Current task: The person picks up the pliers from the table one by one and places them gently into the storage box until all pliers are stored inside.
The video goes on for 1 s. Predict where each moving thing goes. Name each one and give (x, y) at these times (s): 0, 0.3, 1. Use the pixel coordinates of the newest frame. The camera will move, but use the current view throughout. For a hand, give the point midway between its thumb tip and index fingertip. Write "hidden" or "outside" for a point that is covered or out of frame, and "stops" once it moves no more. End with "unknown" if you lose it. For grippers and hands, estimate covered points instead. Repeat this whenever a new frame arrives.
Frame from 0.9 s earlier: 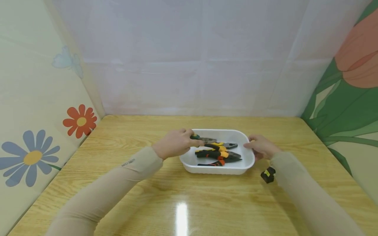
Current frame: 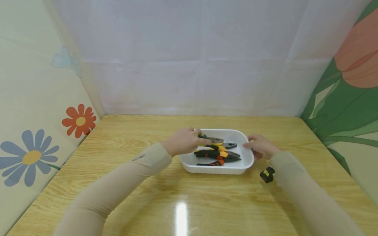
dark green-handled pliers: (207, 138) (209, 138) (215, 140)
left hand: (209, 144) (211, 145) (219, 148)

